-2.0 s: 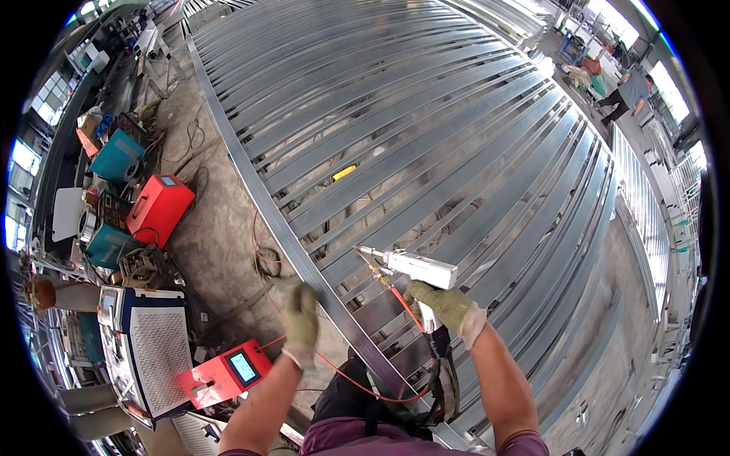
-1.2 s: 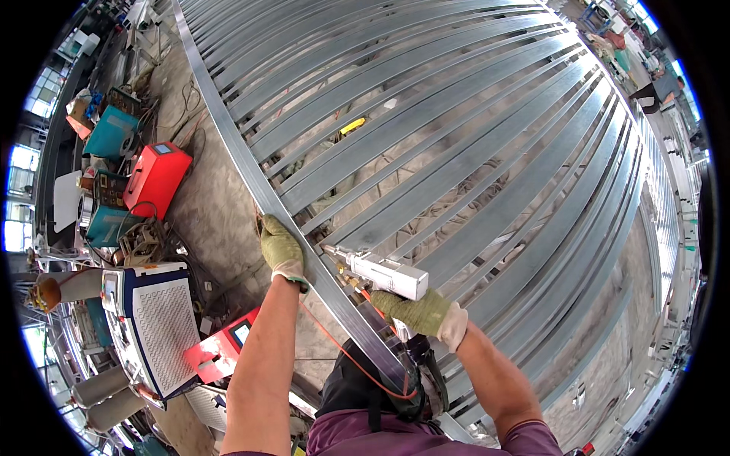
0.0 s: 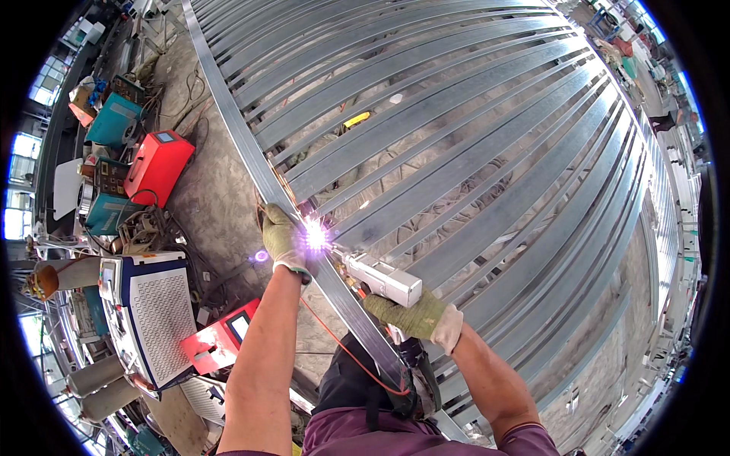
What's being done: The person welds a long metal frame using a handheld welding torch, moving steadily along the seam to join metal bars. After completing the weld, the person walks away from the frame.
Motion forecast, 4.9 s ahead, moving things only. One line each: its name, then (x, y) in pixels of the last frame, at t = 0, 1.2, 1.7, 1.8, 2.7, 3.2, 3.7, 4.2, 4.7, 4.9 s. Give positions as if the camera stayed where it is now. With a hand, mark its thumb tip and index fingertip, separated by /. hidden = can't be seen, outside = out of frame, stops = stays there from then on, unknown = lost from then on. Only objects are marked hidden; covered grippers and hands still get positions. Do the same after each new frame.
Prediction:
silver handheld welding torch: (382, 279) (387, 284) (389, 286) (389, 286) (390, 291) (392, 293) (393, 293) (394, 295) stops
right hand: (366, 307)/(365, 286) (371, 314)/(370, 292) (373, 314)/(372, 292) (373, 313)/(372, 291) (374, 317)/(374, 298) (375, 320)/(373, 300) (377, 321)/(375, 302) stops

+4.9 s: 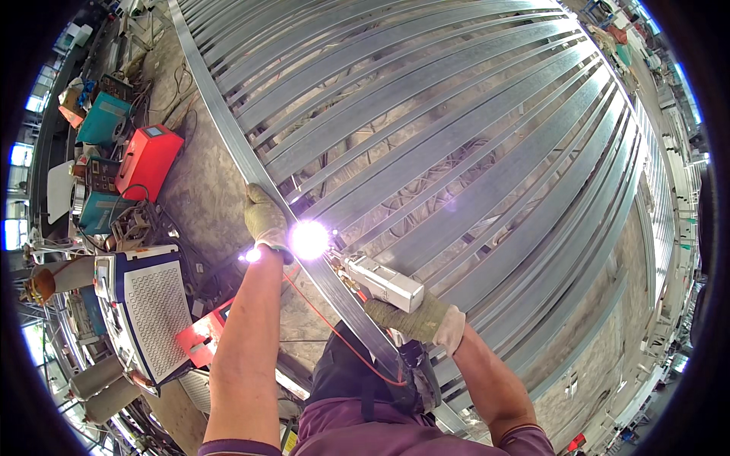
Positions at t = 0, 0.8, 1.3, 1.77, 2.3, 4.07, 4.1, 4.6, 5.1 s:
silver handheld welding torch: (384, 283) (387, 287) (385, 290) (388, 291) (397, 301) (393, 309) stops
sleeved welding cable bundle: (424, 383) (426, 385) (425, 386) (425, 386) (424, 395) stops
right hand: (366, 312)/(366, 290) (368, 315)/(368, 294) (369, 316)/(366, 297) (371, 318)/(370, 298) (382, 331)/(380, 309) (380, 334)/(372, 312) (380, 334)/(373, 313) (381, 338)/(374, 317) (383, 341)/(375, 321)

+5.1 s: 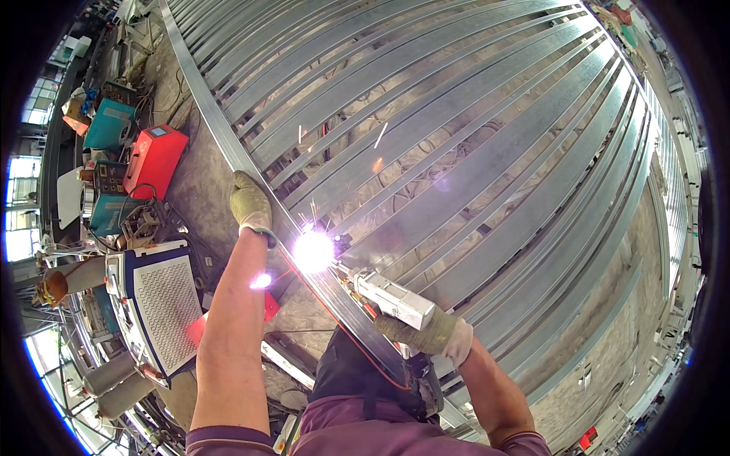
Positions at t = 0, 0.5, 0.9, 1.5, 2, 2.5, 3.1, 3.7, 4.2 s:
silver handheld welding torch: (394, 299) (397, 303) (413, 321) (462, 383) outside (595, 404) (595, 371) (415, 377) (498, 359)
sleeved welding cable bundle: (428, 390) (426, 391) (412, 406) (391, 389) (429, 424) (433, 441) (431, 432) (376, 447) (383, 434)
left hand: (236, 170)/(251, 181) (238, 167)/(251, 177) (239, 167)/(250, 173) (359, 353)/(360, 320) (375, 353)/(381, 337) (369, 426)/(359, 412) (373, 438)/(362, 431) outside (328, 446)/(334, 441)
right hand: (379, 327)/(374, 306) (382, 332)/(377, 311) (393, 355)/(396, 330) (416, 413)/(429, 390) outside (592, 409)/(591, 395) (596, 371)/(594, 356) (396, 393)/(398, 381) (480, 365)/(477, 358)

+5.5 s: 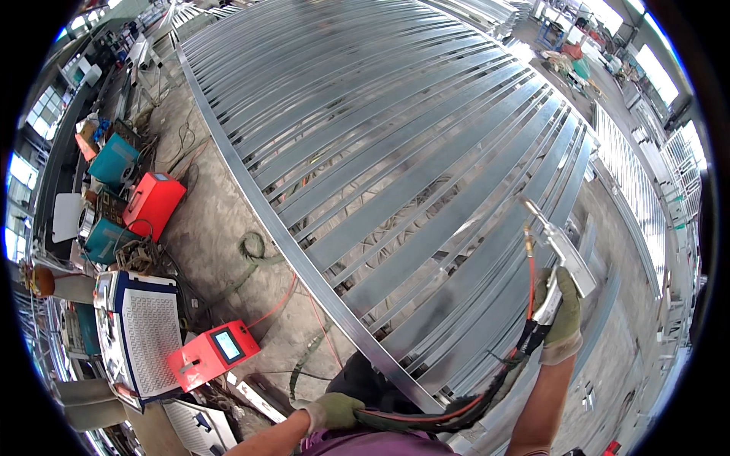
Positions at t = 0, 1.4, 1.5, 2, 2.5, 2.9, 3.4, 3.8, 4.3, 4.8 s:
silver handheld welding torch: (566, 256) (364, 262) (363, 261) (361, 262) (360, 263) (361, 265) (363, 266) (365, 267) (366, 270) (367, 272)
sleeved welding cable bundle: (433, 421) (421, 404) (420, 403) stops
left hand: (354, 420)/(359, 416) (377, 428)/(379, 425) stops
right hand: (562, 267)/(545, 274) (354, 280)/(357, 279) (353, 279)/(356, 276) (350, 281)/(355, 277) (350, 281)/(354, 276) (350, 285)/(354, 281) (351, 284)/(355, 279) (351, 283)/(355, 283) (354, 288)/(359, 287) (355, 290)/(360, 288)

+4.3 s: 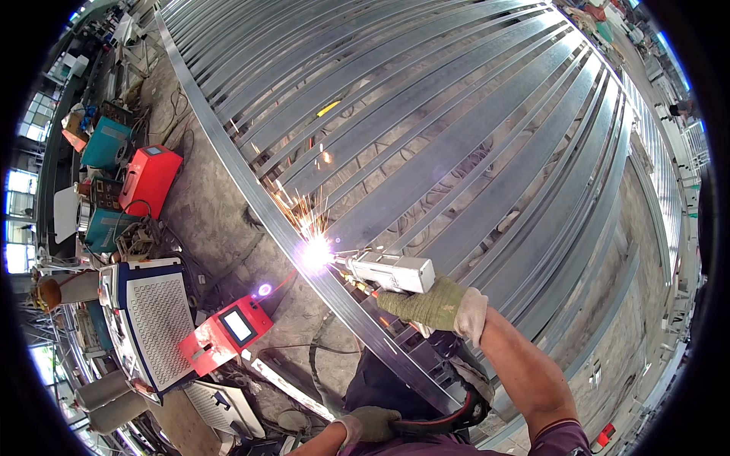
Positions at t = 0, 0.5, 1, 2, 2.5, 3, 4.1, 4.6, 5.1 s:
silver handheld welding torch: (391, 271) (393, 275) (394, 277) (399, 284) (402, 287) (404, 289) (409, 298) (417, 287) (383, 263)
right hand: (378, 303)/(382, 289) (379, 305)/(383, 290) (381, 307)/(389, 291) (387, 312)/(388, 295) (390, 315)/(390, 298) (392, 318)/(393, 301) (399, 327)/(399, 306) (404, 316)/(405, 293) (374, 291)/(376, 282)

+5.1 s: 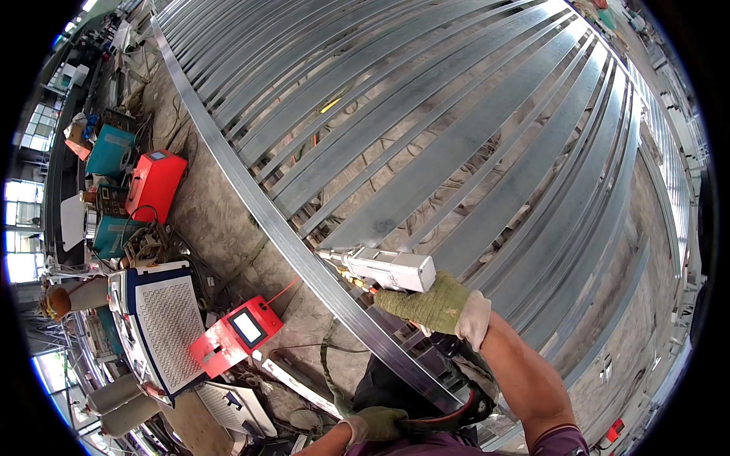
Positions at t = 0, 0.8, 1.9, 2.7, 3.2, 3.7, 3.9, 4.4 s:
silver handheld welding torch: (389, 269) (385, 273) (413, 271) (429, 316) (427, 318) stops
sleeved welding cable bundle: (449, 422) (451, 420) (450, 424) (464, 440) stops
right hand: (379, 299)/(382, 288) (375, 301)/(378, 283) (397, 304)/(404, 283) (420, 346)/(420, 318) (419, 348)/(420, 326) (417, 350)/(418, 328) (419, 352)/(419, 324) (420, 355)/(421, 330)

